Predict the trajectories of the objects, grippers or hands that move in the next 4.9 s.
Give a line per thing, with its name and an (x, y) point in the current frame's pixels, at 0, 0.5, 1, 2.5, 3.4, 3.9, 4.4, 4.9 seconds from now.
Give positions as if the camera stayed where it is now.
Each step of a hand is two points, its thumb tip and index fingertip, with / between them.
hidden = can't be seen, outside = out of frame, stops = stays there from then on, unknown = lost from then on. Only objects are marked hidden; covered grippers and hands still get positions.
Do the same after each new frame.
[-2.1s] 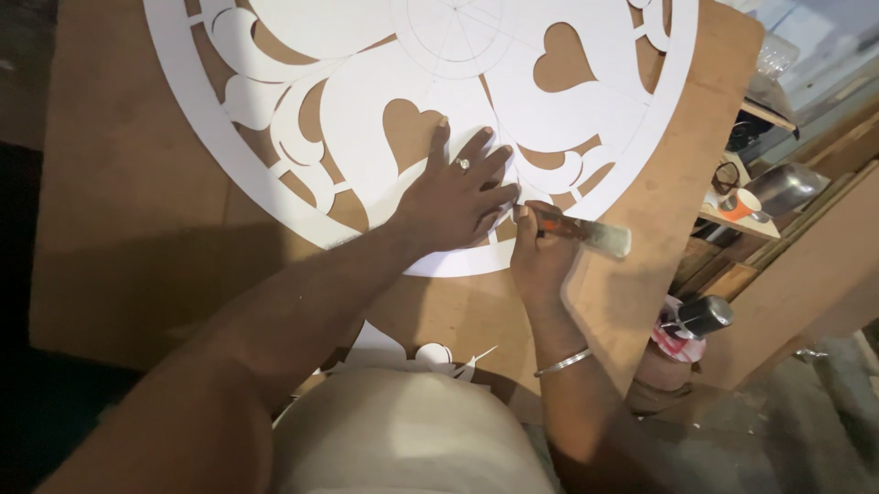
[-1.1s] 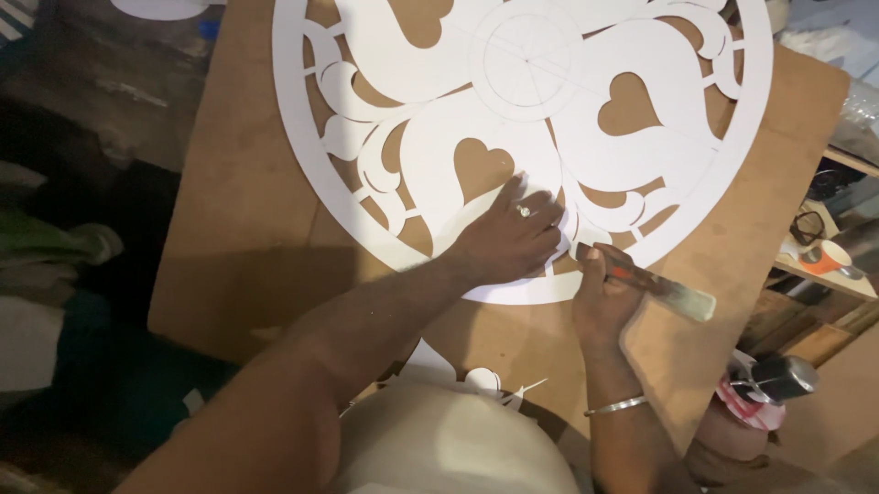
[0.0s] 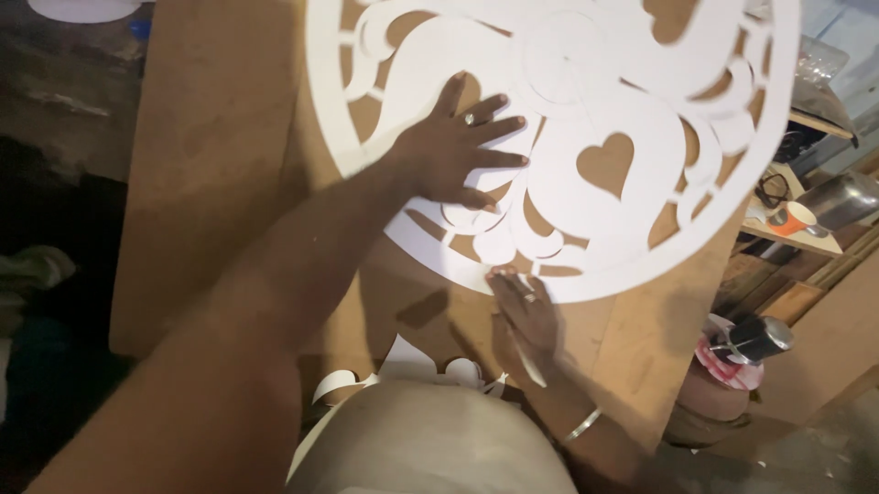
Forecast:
flat metal knife with orange marking: (519, 343) (536, 332) (553, 308) (570, 183) (566, 182) (562, 177) stops
left hand: (494, 206)/(525, 158) (475, 252)/(486, 193) (454, 253)/(464, 225) (472, 222)/(479, 167) stops
right hand: (503, 301)/(495, 272) (491, 299)/(480, 276) (513, 289)/(503, 264) (519, 185)/(514, 192) (516, 182)/(512, 188) (512, 184)/(507, 196) (511, 191)/(507, 200) (511, 198)/(509, 205)

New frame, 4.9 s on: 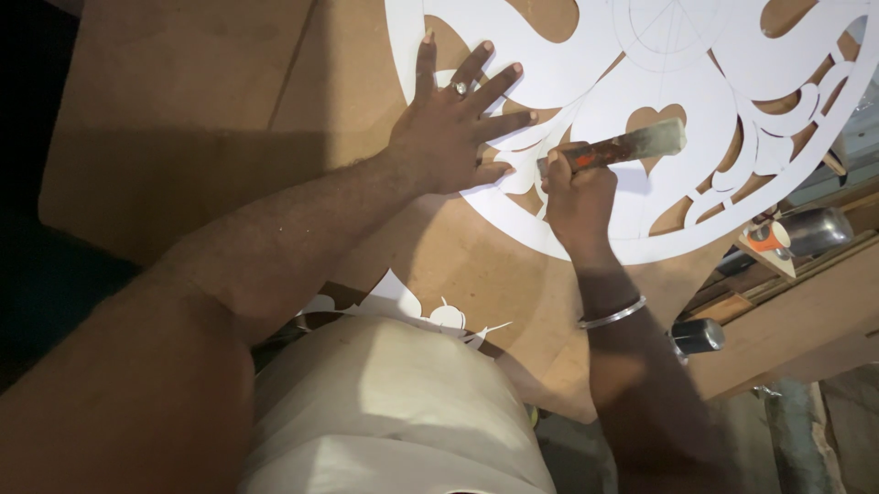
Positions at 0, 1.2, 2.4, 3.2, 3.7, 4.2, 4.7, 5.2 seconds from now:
flat metal knife with orange marking: (613, 150) (619, 149) (617, 135) (609, 137) (597, 144) (603, 161) (606, 165) (598, 171)
left hand: (508, 175)/(527, 115) (505, 175)/(525, 117) (505, 174)/(525, 116) (505, 175)/(524, 115) (503, 174)/(523, 116) (500, 174)/(520, 118) (519, 157)/(532, 144) (521, 156)/(524, 151)
right hand: (558, 156)/(550, 163) (562, 144)/(553, 152) (561, 138)/(552, 147) (551, 151)/(545, 159) (545, 165)/(543, 171) stops

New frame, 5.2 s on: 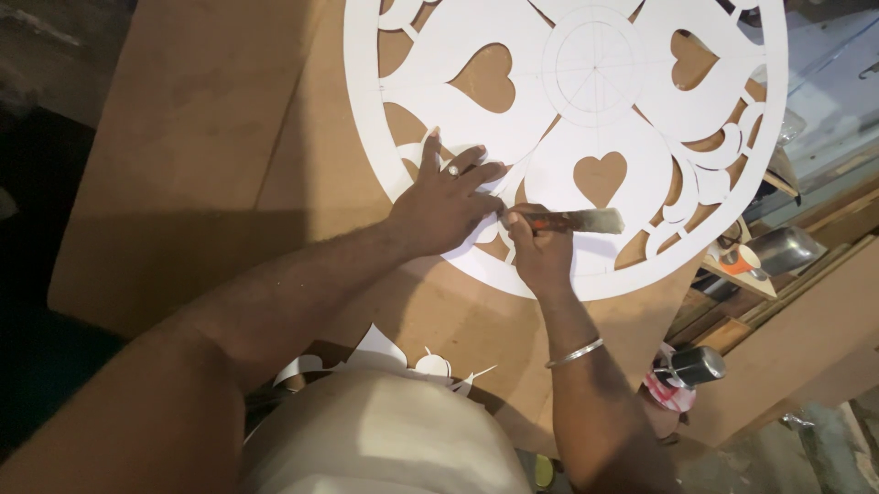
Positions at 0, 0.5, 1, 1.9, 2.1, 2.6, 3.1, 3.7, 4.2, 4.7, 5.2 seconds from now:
flat metal knife with orange marking: (562, 221) (583, 235) (580, 242) (582, 243) (584, 243) (589, 244) (591, 243) (591, 248) (596, 247) (590, 247) (577, 211)
left hand: (490, 214)/(492, 209) (496, 225)/(493, 206) (490, 207)/(496, 193) (492, 217)/(497, 202) (488, 222)/(493, 208) (492, 223)/(496, 210) (489, 226)/(495, 213) (489, 227)/(503, 208) (478, 286)/(500, 271) (491, 244)/(505, 207) (489, 237)/(497, 194)
right hand: (513, 217)/(509, 216) (531, 222)/(532, 216) (532, 228)/(531, 222) (533, 228)/(532, 221) (535, 227)/(533, 222) (539, 227)/(538, 221) (541, 226)/(540, 219) (543, 228)/(542, 223) (547, 228)/(544, 223) (542, 228)/(540, 223) (528, 204)/(524, 209)

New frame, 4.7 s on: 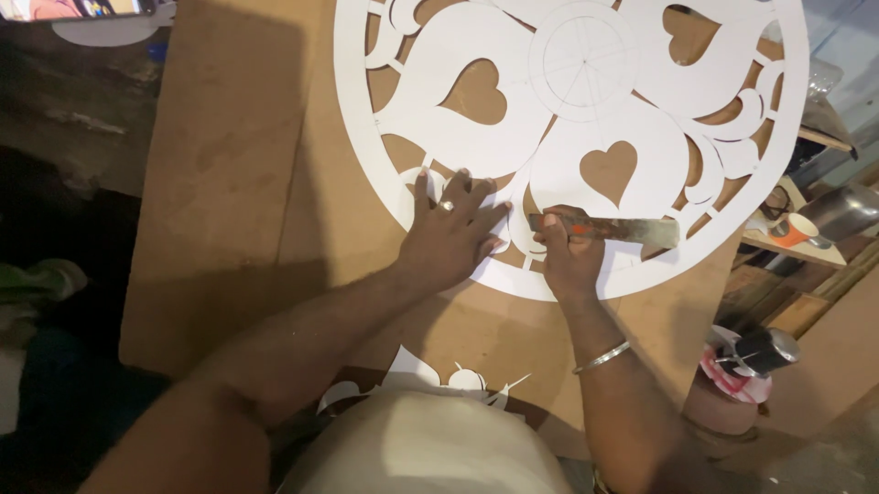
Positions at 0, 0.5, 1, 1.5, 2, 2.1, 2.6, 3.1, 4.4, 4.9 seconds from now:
white round cut-out sheet with hearts: (585, 62) (585, 62) (585, 62) (585, 62) (585, 62) (585, 62) (585, 62) (585, 62) (588, 84) (599, 78)
flat metal knife with orange marking: (604, 229) (582, 195) (581, 190) (578, 187) (568, 175) (572, 181) (574, 192) (607, 217) (638, 325) (759, 349)
left hand: (497, 244)/(505, 204) (494, 237)/(495, 193) (494, 236)/(494, 194) (492, 237)/(490, 196) (492, 238)/(489, 197) (491, 240)/(489, 198) (490, 240)/(488, 198) (490, 244)/(494, 204) (492, 319)/(496, 280) (482, 298)/(484, 258)
right hand: (550, 218)/(547, 213) (530, 197)/(529, 202) (532, 197)/(526, 205) (529, 196)/(524, 204) (523, 198)/(523, 204) (526, 200)/(524, 206) (524, 199)/(522, 204) (550, 211)/(551, 204) (644, 289)/(668, 268) (750, 295)/(742, 276)

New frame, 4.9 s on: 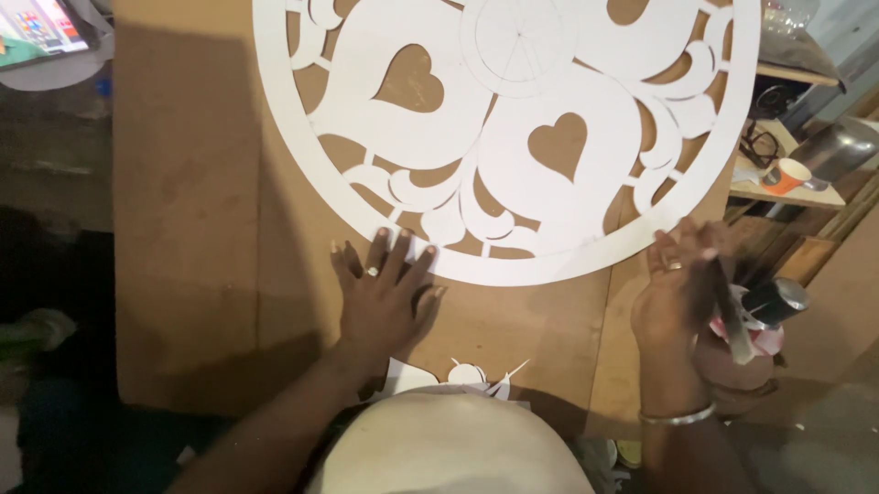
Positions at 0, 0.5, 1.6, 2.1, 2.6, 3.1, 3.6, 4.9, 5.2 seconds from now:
white round cut-out sheet with hearts: (519, 36) outside (436, 69) stops
flat metal knife with orange marking: (725, 302) (613, 285) (545, 186) (534, 175) (532, 172) (534, 177) (534, 184) (536, 157) (531, 160)
left hand: (435, 293)/(431, 251) (436, 238)/(406, 181) (459, 249)/(453, 191) (458, 251)/(453, 192) (459, 251)/(453, 193) (457, 252)/(451, 194) (457, 252)/(451, 194) (458, 252)/(466, 208) (461, 253)/(467, 206)
right hand: (712, 248)/(705, 225) (577, 241)/(570, 217) (494, 198)/(496, 195) (489, 194)/(493, 194) (487, 198)/(492, 200) (491, 202)/(493, 202) (490, 206)/(491, 211) (491, 183)/(494, 184) (486, 185)/(491, 184)

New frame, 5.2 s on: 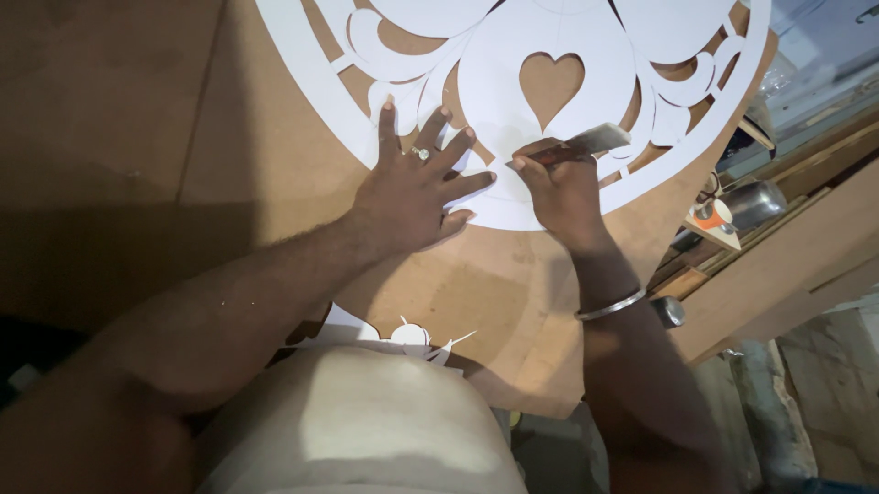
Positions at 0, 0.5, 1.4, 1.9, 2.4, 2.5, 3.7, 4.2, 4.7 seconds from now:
flat metal knife with orange marking: (569, 150) (570, 150) (560, 141) (564, 142) (570, 143) (570, 144) (581, 157) stops
right hand: (517, 160)/(518, 161) (515, 161)/(519, 163) (516, 160)/(523, 165) (521, 163)/(525, 168) (525, 166)/(529, 170) (526, 167)/(530, 171) (532, 178)/(538, 182) (534, 182)/(538, 188) (535, 184)/(540, 191)

